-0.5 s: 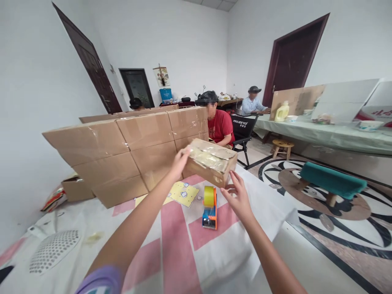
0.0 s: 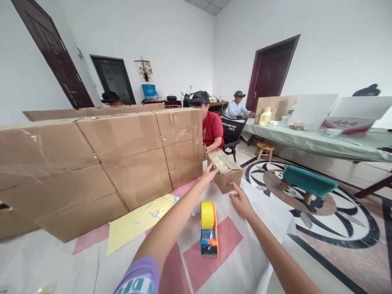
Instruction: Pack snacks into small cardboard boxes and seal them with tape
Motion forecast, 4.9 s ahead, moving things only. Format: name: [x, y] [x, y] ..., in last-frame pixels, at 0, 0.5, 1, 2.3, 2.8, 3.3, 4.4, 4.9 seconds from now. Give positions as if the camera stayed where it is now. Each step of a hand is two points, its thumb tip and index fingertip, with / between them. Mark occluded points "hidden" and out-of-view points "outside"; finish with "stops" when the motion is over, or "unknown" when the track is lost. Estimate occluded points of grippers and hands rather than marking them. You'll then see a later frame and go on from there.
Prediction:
small cardboard box with tape-covered flaps: [12, 222] [12, 222] [12, 222] outside outside outside outside outside
colorful snack bag: outside outside outside [98, 239] stops
left hand: [221, 168]/[214, 161] [35, 250]/[45, 244] outside [49, 277]/[68, 265] outside outside outside outside
right hand: [230, 193]/[230, 182] [170, 198]/[174, 198] outside/[26, 225] outside [129, 283]/outside [111, 270]/[114, 276] outside outside

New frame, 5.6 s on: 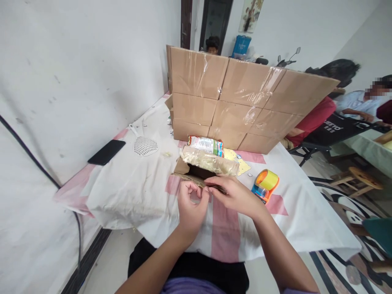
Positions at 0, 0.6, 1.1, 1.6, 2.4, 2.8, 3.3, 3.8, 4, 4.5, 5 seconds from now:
small cardboard box with tape-covered flaps: [205, 170] [204, 173] [203, 175] [204, 174] [194, 178] [194, 179] [198, 179] [198, 182] stops
colorful snack bag: [205, 146] [205, 146] [202, 147] [206, 135] [201, 150] [198, 165] [201, 175] [206, 178] [204, 177] [207, 167] [206, 167]
left hand: [204, 188]/[198, 194] [201, 190]/[207, 190] [204, 205]/[204, 200] [197, 165]/[198, 160] [180, 154]/[181, 148] [174, 153]/[176, 148] [180, 144]/[179, 142] [203, 177]/[206, 182] [198, 172]/[203, 174] [189, 157]/[188, 163] [190, 156]/[187, 164]
right hand: [211, 188]/[202, 187] [224, 151]/[222, 151] [207, 149]/[208, 140] [212, 145]/[214, 138] [213, 163]/[216, 160] [207, 172]/[207, 171] [223, 162]/[221, 167] [226, 185]/[227, 190] unknown

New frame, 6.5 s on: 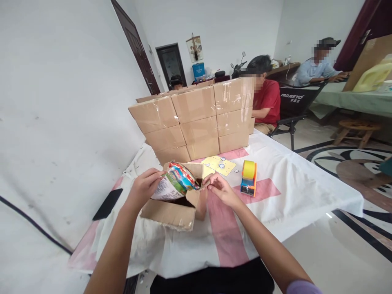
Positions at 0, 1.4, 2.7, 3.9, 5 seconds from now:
small cardboard box with tape-covered flaps: [175, 201] [170, 193] [179, 186] [180, 195] [180, 199]
orange and blue tape dispenser: [249, 178] [249, 178] [249, 178] [244, 178] [238, 182]
left hand: [162, 178]/[168, 176] [153, 212]/[158, 190] [176, 192]/[178, 181] [198, 197]/[197, 189] [187, 195]/[185, 185]
right hand: [209, 186]/[212, 186] [195, 180]/[189, 180] [203, 175]/[198, 179] [240, 176]/[241, 174] [236, 179]/[236, 176]

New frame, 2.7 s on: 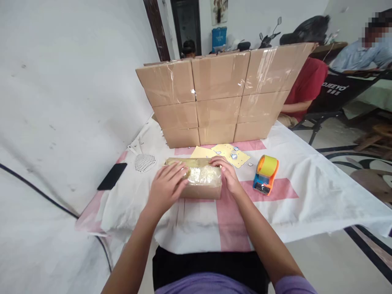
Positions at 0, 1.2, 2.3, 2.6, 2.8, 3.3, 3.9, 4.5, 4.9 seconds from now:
small cardboard box with tape-covered flaps: [195, 177] [192, 181] [194, 185] [189, 182] stops
orange and blue tape dispenser: [265, 175] [260, 175] [254, 179] [250, 186] [252, 184] [251, 185] [252, 185] [257, 186] [256, 186]
left hand: [186, 180]/[189, 169] [209, 189]/[209, 179] [199, 185]/[197, 174] [242, 211]/[245, 203] [248, 199]/[244, 188] [249, 198]/[246, 191] [251, 192]/[254, 194] [258, 218]/[254, 227] [254, 222]/[253, 223]
right hand: [221, 167]/[212, 169] [257, 173]/[257, 170] [253, 176]/[252, 172] [249, 182]/[246, 178] [252, 180]/[250, 178] [255, 176]/[248, 174] [262, 172]/[248, 178] [268, 170]/[255, 177] [266, 171]/[255, 175]

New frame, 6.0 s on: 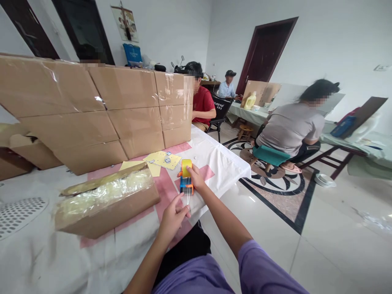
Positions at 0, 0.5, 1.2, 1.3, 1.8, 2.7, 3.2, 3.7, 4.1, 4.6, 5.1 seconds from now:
orange and blue tape dispenser: [186, 176] [189, 176] [192, 175] stops
left hand: [188, 204]/[183, 194] [188, 204]/[179, 190] [185, 209]/[186, 196] [184, 208]/[186, 196] [181, 206]/[185, 194] [193, 187]/[184, 177] stops
right hand: [187, 166]/[184, 167] [192, 161]/[187, 165] [199, 159]/[192, 164] [200, 159]/[192, 164] [200, 159]/[193, 163] [205, 159]/[197, 162] [204, 158]/[198, 163] [201, 156]/[198, 162] [199, 158]/[193, 162] [200, 158]/[196, 162] [202, 158]/[197, 162]

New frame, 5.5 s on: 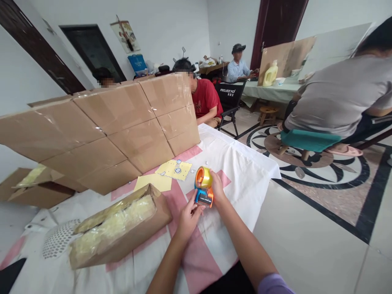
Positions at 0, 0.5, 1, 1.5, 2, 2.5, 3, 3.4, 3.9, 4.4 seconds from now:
strip of clear tape: hidden hidden hidden hidden [199, 207] [195, 206] [185, 223] [153, 262] [134, 276] [126, 205]
left hand: [202, 204]/[198, 190] [202, 204]/[197, 190] [199, 202]/[197, 189] [199, 200]/[198, 190] [204, 207]/[197, 188] [201, 204]/[191, 187] [185, 229]/[172, 201] [162, 267]/[146, 230] [144, 282]/[118, 243] [111, 260]/[118, 245]
right hand: [209, 168]/[203, 173] [208, 168]/[202, 173] [209, 168]/[203, 174] [210, 167]/[206, 173] [211, 167]/[205, 173] [208, 168]/[207, 172] [192, 211]/[192, 204] [151, 265]/[149, 249] [127, 272]/[130, 251] [132, 210]/[137, 197]

